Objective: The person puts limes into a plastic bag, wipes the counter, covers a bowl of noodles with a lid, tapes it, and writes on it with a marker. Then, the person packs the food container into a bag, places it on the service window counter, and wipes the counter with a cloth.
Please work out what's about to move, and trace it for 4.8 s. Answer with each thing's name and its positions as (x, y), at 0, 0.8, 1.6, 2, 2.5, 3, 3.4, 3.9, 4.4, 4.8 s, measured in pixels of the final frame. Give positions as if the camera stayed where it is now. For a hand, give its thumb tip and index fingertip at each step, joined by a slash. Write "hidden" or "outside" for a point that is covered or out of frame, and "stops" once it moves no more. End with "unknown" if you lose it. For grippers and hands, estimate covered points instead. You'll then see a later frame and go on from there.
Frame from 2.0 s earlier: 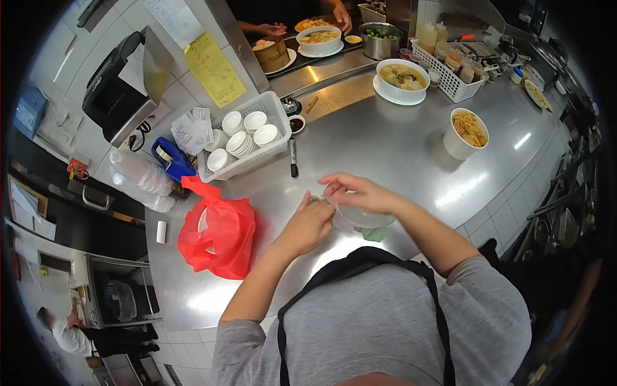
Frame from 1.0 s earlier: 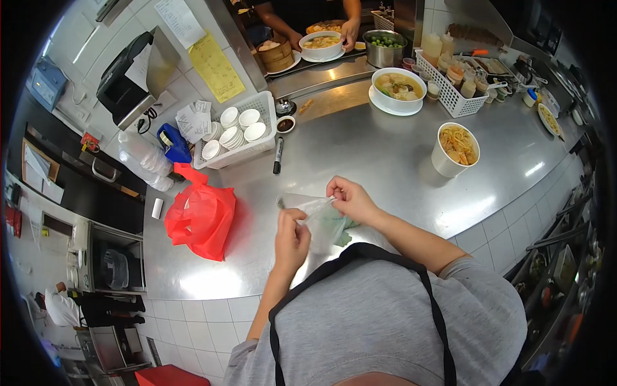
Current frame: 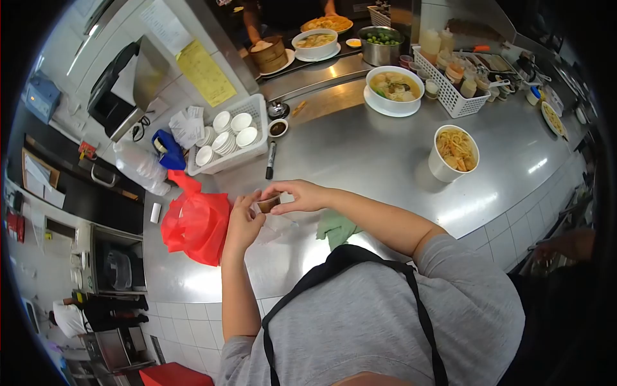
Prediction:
clear plastic bag: (272, 220) (314, 170) (318, 161) (313, 160) (300, 152) (302, 152) (307, 156) (278, 228) (270, 220) (294, 222)
small lidded cup of dark sauce: (269, 203) (320, 171) (319, 167) (312, 167) (302, 159) (303, 158) (294, 188) (281, 232) (279, 221) (303, 224)
handful of limes: hidden hidden hidden hidden hidden (371, 28) (298, 144) (273, 229) (272, 218) (296, 220)
left hand: (260, 216)/(257, 192) (303, 170)/(286, 148) (311, 165)/(295, 148) (306, 165)/(292, 149) (293, 157)/(278, 144) (295, 155)/(282, 142) (296, 160)/(281, 145) (263, 235)/(252, 207) (256, 224)/(248, 198) (278, 221)/(269, 191)
right hand: (274, 208)/(267, 195) (363, 20)/(357, 16) (370, 40)/(368, 37) (384, 34)/(382, 30) (375, 36)/(374, 32) (366, 30)/(367, 23) (309, 134)/(283, 139) (295, 107)/(293, 112) (400, 59)/(406, 59) (443, 86)/(457, 62)

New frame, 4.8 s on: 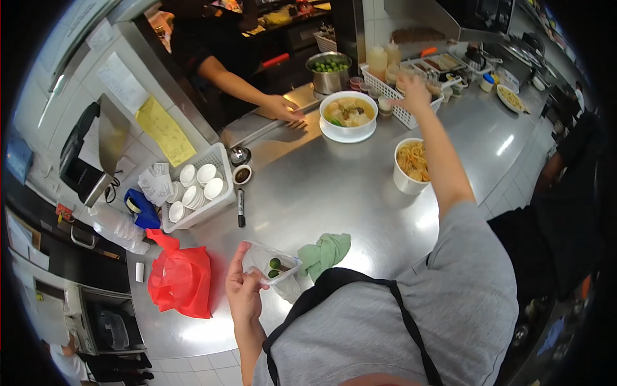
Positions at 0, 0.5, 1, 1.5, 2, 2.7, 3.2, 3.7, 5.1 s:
clear plastic bag: (272, 269) (278, 269) (303, 261) (300, 243) (301, 266) (297, 296) (269, 285) (147, 284) hidden
red carrier bag: (180, 278) (180, 278) (180, 278) (180, 278) (180, 278) (180, 278) (180, 278) (180, 296) (183, 292)
left hand: (257, 272)/(243, 244) (298, 284)/(270, 256) (300, 273)/(296, 272) (282, 239)/(288, 238) (302, 274)/(305, 266) (301, 327)/(315, 307) (163, 294)/(147, 295) (156, 318)/(155, 309) (362, 335)/(368, 328)
right hand: (395, 102)/(405, 76) (277, 275)/(262, 259) (291, 284)/(284, 264) (287, 248)/(283, 262) (304, 259)/(311, 260) (316, 306)/(317, 297) (268, 298)/(252, 268) (140, 292)/(141, 272) (350, 283)/(348, 274)

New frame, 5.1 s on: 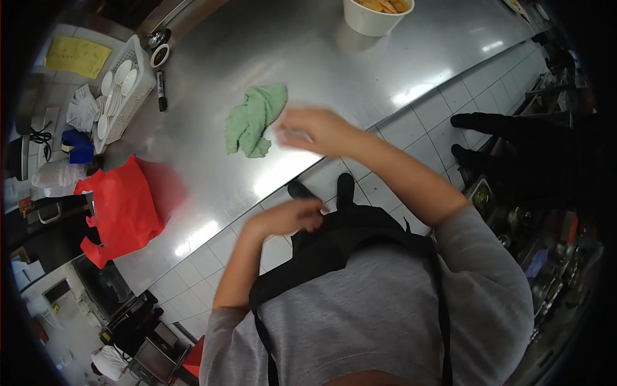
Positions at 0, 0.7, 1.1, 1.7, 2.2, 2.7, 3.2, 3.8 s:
green cloth: (255, 119) (406, 49) (342, 47) (272, 56) (275, 94) (262, 70) (232, 216) (305, 95)
white paper bowl of noodles: (377, 13) (375, 5) (300, 34) (234, 73) (235, 61) (216, 57) (196, 76) (196, 76)
left hand: (315, 222)/(324, 212) outside (282, 64)/(272, 73) (196, 62)/(206, 54) (191, 73)/(199, 65) (179, 70)/(188, 66) (153, 98)/(155, 91) (256, 193)/(249, 180)
right hand: (282, 146)/(278, 133) (404, 49)/(412, 46) (348, 45)/(349, 41) (269, 65)/(272, 60) (280, 76)/(283, 74) (257, 52)/(256, 47) (229, 227)/(218, 230) (278, 222)/(274, 213)

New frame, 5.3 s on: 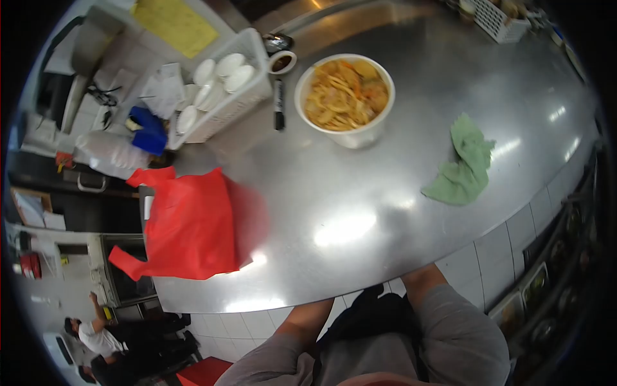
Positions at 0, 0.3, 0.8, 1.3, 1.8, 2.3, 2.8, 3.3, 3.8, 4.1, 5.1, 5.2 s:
clear round plastic lid: hidden hidden hidden hidden hidden (391, 296) (398, 295) (384, 279) (312, 218) stops
clear round plastic lid: hidden hidden hidden hidden hidden (405, 307) (399, 340) (384, 333) (225, 238) (255, 222) (436, 280) hidden
left hand: (345, 216)/(342, 210) (348, 222)/(344, 217) (349, 224)/(346, 221) (358, 226)/(356, 226) (339, 245)/(341, 240) (381, 307)/(381, 289) (388, 330)/(392, 302) (359, 285)/(357, 294) (181, 230)/(190, 232) (206, 224)/(216, 227) (326, 258)/(319, 231) (319, 248)/(311, 219)
right hand: (359, 198)/(361, 187) (364, 206)/(365, 194) (386, 218)/(385, 204) (361, 197)/(363, 188) (377, 207)/(380, 192) (418, 305)/(421, 281) (420, 316)/(417, 312) (370, 309)/(371, 298) (356, 197)/(359, 195) (392, 173)/(392, 152) (455, 288)/(448, 268) (421, 258)/(416, 242)

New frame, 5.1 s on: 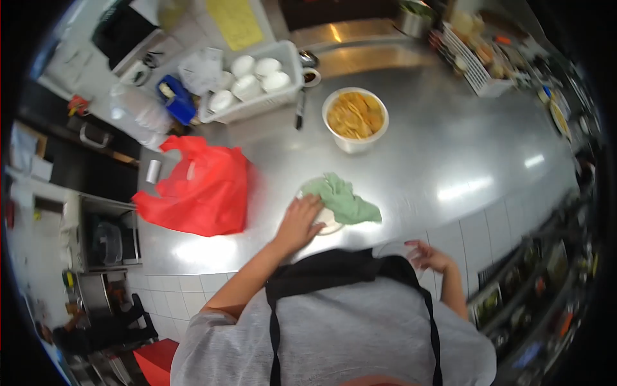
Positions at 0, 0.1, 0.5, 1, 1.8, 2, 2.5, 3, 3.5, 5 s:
white printed order ticket: hidden hidden hidden outside (189, 50) (217, 29) (190, 93) (229, 137) (189, 224) outside
white printed order ticket: hidden hidden hidden hidden (238, 60) (301, 42) hidden hidden hidden hidden
left hand: (323, 224)/(322, 204) (319, 216)/(318, 194) (117, 37)/(108, 27) unknown
right hand: (413, 263)/(408, 249) (386, 247)/(383, 235) (363, 224)/(364, 214) (396, 265)/(391, 257) (257, 41)/(232, 14) (311, 25)/(305, 13) unknown

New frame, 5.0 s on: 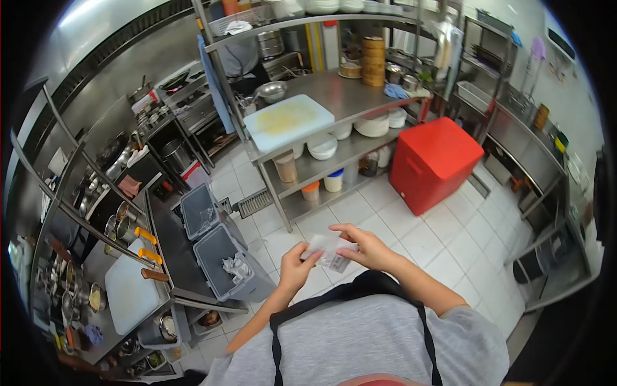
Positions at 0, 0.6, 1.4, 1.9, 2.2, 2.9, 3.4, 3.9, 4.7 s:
white printed order ticket: (331, 252) (212, 27) hidden hidden hidden hidden hidden hidden hidden
left hand: (319, 254)/(317, 247) (235, 163)/(234, 163) (219, 205)/(218, 206) (242, 295)/(241, 298) outside unknown
right hand: (341, 249)/(336, 235) (229, 32)/(224, 24) outside (142, 124)/(131, 134) (183, 332)/(177, 339) unknown

